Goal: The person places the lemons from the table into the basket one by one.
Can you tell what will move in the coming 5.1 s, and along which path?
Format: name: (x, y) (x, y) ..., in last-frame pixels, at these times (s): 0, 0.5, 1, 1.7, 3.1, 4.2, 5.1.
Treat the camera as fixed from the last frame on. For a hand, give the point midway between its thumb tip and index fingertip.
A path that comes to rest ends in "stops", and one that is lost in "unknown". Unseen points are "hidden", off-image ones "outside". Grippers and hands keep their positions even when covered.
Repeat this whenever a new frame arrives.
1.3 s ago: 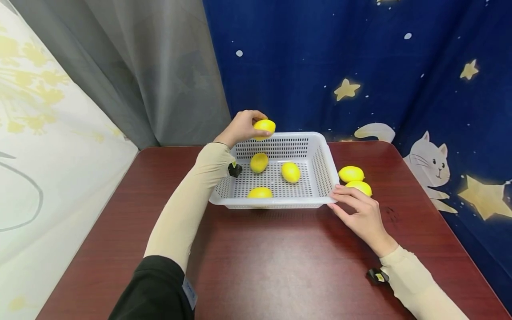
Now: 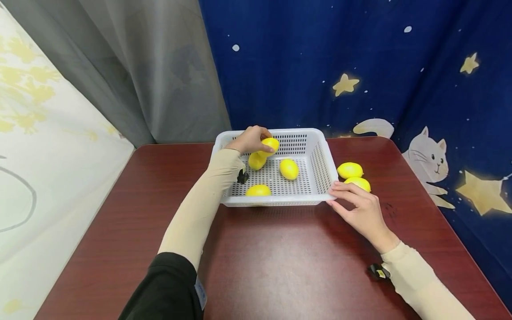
yellow lemon: (269, 147) (271, 150) (273, 155) (274, 160) (269, 160) stops
left hand: (269, 144) (271, 148) (273, 152) (272, 156) (274, 146) (221, 187) (215, 202)
right hand: (324, 198) (324, 199) (324, 199) (324, 199) (325, 202) (331, 202) (343, 170)

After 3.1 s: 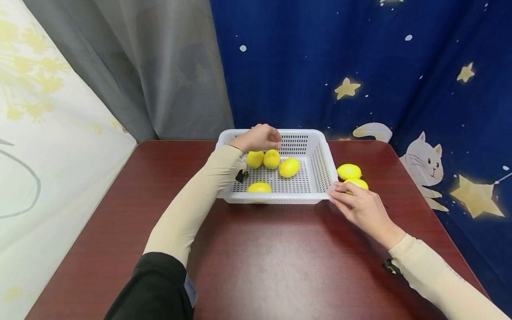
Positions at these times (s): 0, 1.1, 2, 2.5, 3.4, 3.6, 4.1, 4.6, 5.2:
left hand: (277, 145) (226, 182) (218, 198) stops
right hand: (326, 199) (331, 200) (343, 170) (347, 156) (343, 167) stops

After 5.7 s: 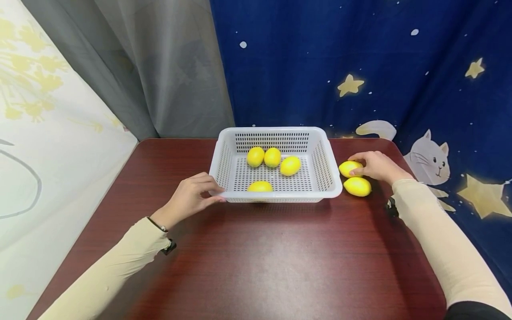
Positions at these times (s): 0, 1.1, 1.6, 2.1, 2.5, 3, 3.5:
yellow lemon: (350, 169) (356, 160) (356, 153) (357, 147) (354, 143) (343, 138) (333, 135)
right hand: (345, 167) (350, 157) (349, 150) (350, 145) (347, 141) (336, 136) (326, 134)

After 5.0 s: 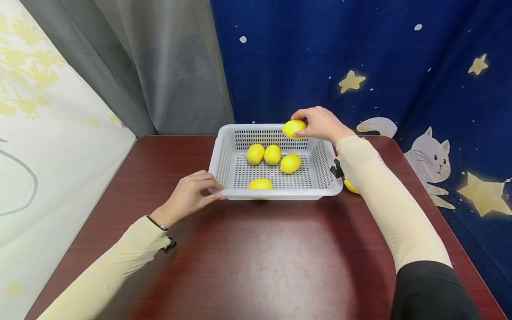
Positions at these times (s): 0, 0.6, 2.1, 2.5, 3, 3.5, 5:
yellow lemon: (295, 129) (283, 128) (264, 138) (266, 143) (268, 163) stops
right hand: (288, 127) (275, 127) (258, 138) (260, 140) (261, 141) (262, 137) (336, 130)

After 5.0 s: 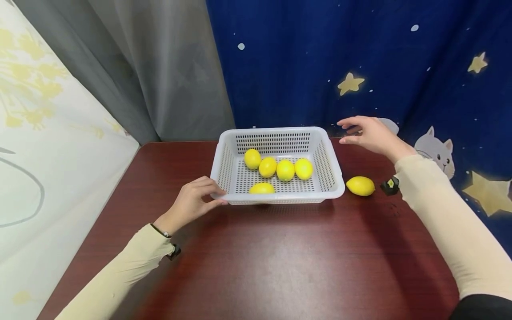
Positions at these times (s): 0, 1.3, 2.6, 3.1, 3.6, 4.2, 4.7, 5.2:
yellow lemon: (361, 186) (360, 186) (360, 163) (349, 144) (321, 139) (303, 140) (294, 141) (293, 149)
right hand: (336, 132) (349, 179) (351, 160) (341, 140) (312, 137) (293, 137) (285, 138) (283, 147)

